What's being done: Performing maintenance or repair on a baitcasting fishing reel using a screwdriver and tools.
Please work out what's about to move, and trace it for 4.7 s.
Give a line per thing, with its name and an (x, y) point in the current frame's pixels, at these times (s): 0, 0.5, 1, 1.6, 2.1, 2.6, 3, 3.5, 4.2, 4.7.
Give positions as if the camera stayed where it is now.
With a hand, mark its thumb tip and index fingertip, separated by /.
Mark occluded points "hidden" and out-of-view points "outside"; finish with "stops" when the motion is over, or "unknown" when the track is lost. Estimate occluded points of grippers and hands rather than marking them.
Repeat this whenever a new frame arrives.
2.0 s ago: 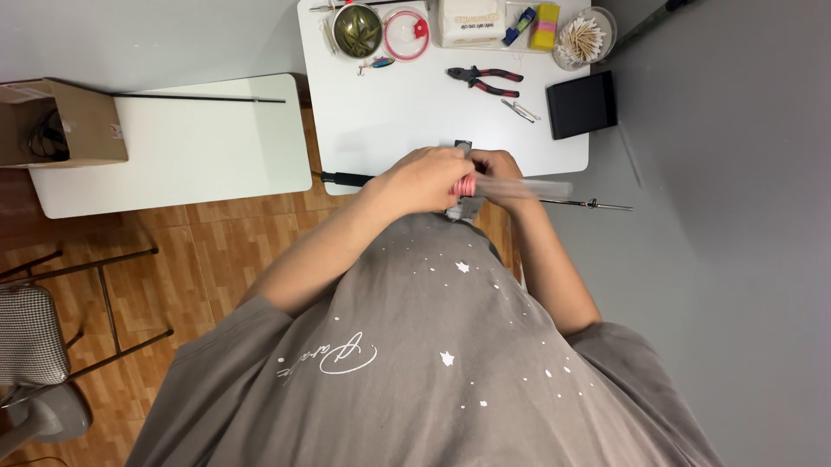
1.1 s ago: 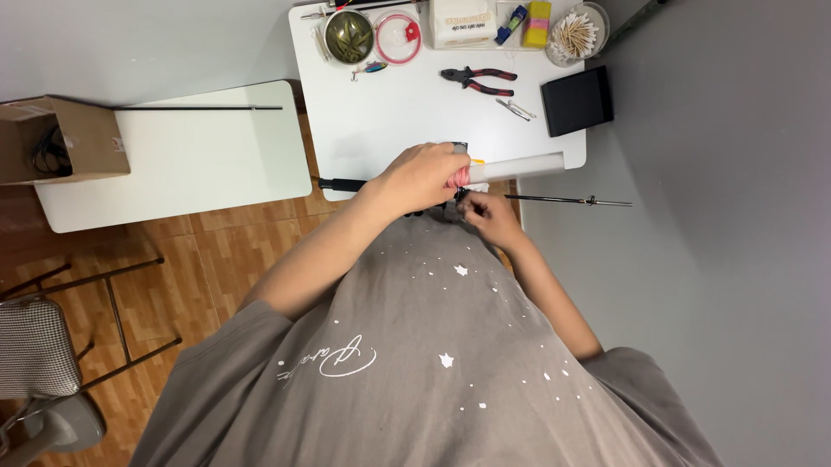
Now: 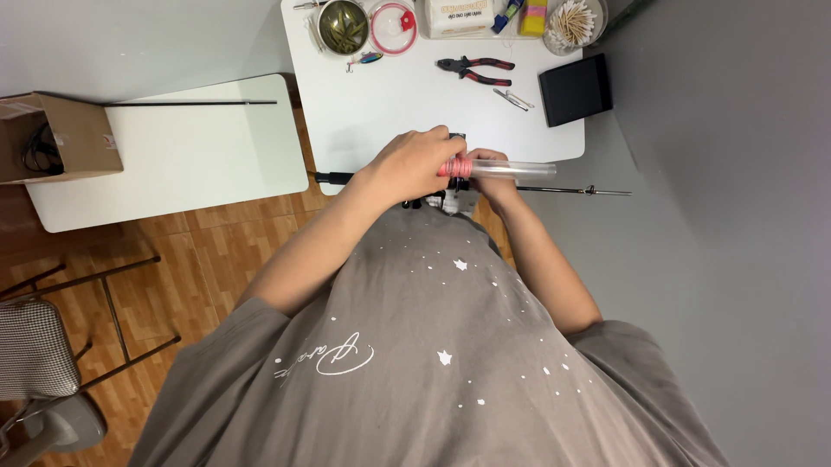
right hand: (464, 164)/(462, 167) (470, 179)/(468, 169) (459, 188)/(460, 178) (457, 193)/(456, 182) (460, 180)/(458, 170) (456, 191)/(458, 189) (459, 178)/(456, 176) (456, 170)/(452, 170) (464, 178)/(459, 185) (458, 191)/(462, 184)

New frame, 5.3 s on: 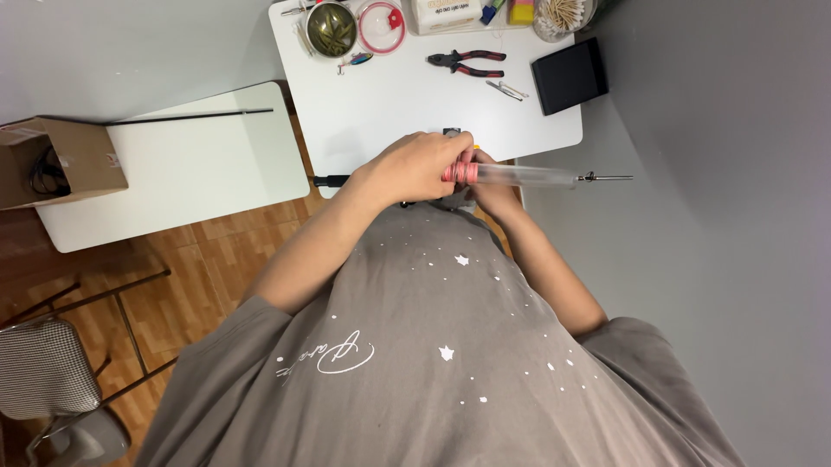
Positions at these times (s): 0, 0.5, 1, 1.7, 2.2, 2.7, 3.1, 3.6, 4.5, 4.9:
left hand: (447, 183)/(460, 159) (447, 179)/(460, 163) (444, 183)/(464, 167) (450, 190)/(488, 169) (449, 191)/(464, 180) (449, 193)/(465, 172) (457, 194)/(461, 178) (454, 196)/(460, 177) (453, 199)/(464, 175) (453, 200)/(468, 169)
right hand: (459, 166)/(456, 168) (457, 173)/(458, 186) (458, 166)/(452, 167) (461, 171)/(454, 165) (462, 179)/(458, 186) (461, 175)/(458, 176) (464, 183)/(465, 191) (465, 176)/(460, 171) (466, 177)/(463, 167) (462, 186)/(459, 181)

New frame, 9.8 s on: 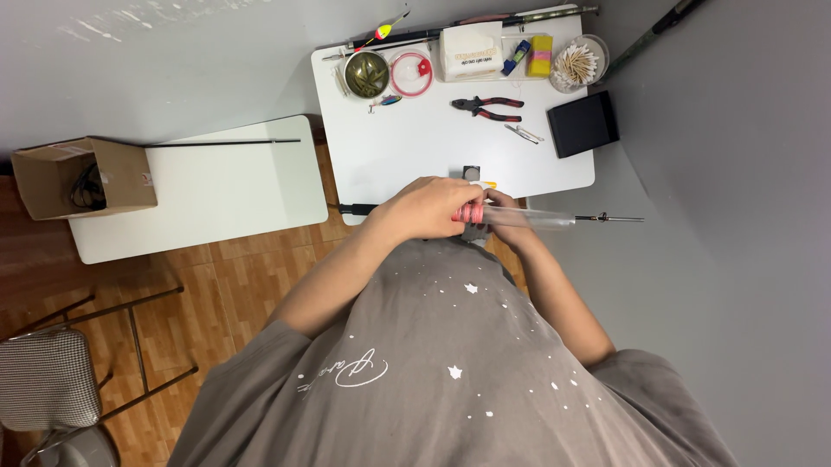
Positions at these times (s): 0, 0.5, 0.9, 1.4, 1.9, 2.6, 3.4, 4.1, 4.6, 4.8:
right hand: (475, 205)/(473, 203) (470, 209)/(471, 223) (475, 200)/(470, 202) (469, 210)/(467, 218) (475, 209)/(474, 207) (475, 207)/(472, 206) (476, 212)/(475, 202) (469, 212)/(471, 199) (470, 213)/(471, 212) (470, 212)/(471, 222)

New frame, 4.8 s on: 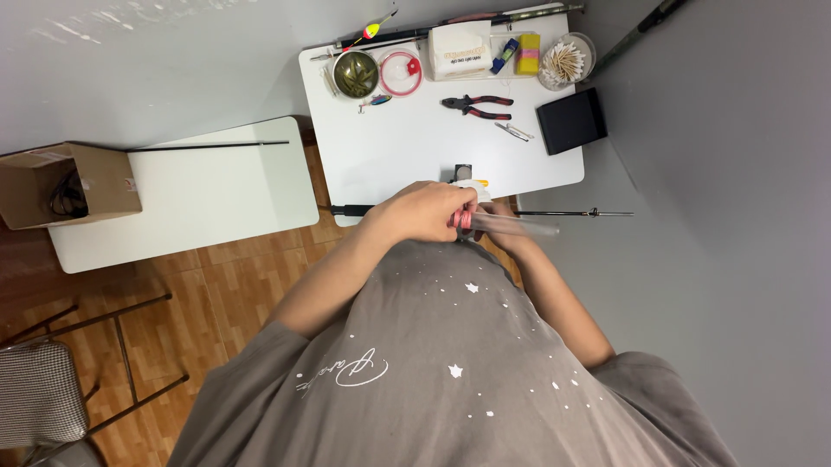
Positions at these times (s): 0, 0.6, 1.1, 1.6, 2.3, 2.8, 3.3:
clear plastic tube wound with pink line: (503, 224) (503, 211) (501, 219) (506, 208) stops
left hand: (449, 231)/(466, 210) (448, 228)/(459, 214) (447, 224)/(463, 212) (454, 217)/(473, 196) stops
right hand: (465, 212)/(466, 223) (466, 216)/(463, 217) (466, 204)/(468, 199) (464, 217)/(461, 219) (465, 221)/(459, 219) (464, 201)/(457, 204) (462, 214)/(458, 214)

